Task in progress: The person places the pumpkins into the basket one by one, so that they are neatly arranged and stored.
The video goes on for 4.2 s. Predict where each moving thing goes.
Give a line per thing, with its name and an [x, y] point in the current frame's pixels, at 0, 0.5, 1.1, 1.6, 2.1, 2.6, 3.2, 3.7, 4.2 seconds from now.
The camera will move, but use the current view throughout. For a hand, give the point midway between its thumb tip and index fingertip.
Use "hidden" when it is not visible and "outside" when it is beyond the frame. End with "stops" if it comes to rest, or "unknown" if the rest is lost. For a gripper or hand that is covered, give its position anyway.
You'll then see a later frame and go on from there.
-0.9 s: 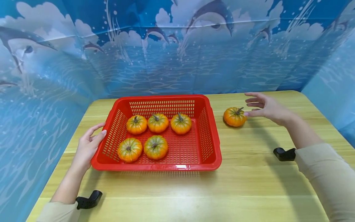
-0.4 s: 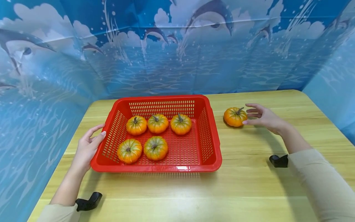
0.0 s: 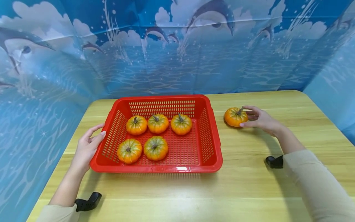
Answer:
small orange pumpkin: [236, 117] [236, 117] [234, 117] [231, 114] [230, 112] [226, 108] [210, 112] [195, 118] [183, 131]
right hand: [248, 115] [245, 115] [241, 115] [238, 112] [237, 110] [234, 107] [218, 111] [202, 116] [188, 129]

